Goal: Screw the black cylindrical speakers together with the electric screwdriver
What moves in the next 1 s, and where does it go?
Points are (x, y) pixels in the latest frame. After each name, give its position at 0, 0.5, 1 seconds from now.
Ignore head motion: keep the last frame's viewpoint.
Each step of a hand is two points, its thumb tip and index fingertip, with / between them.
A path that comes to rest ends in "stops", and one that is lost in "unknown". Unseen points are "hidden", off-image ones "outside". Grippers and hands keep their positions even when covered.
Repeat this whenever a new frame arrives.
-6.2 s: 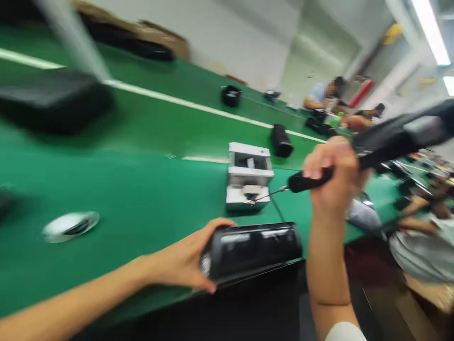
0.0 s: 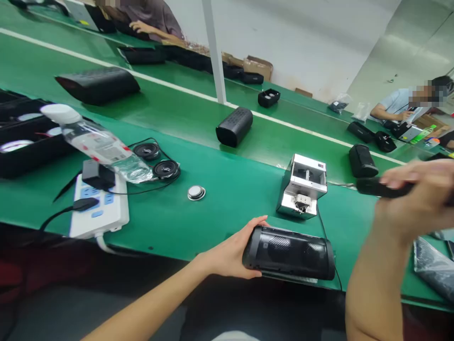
left hand: (258, 276)/(266, 218) (263, 284)/(269, 221) (264, 282)/(269, 221)

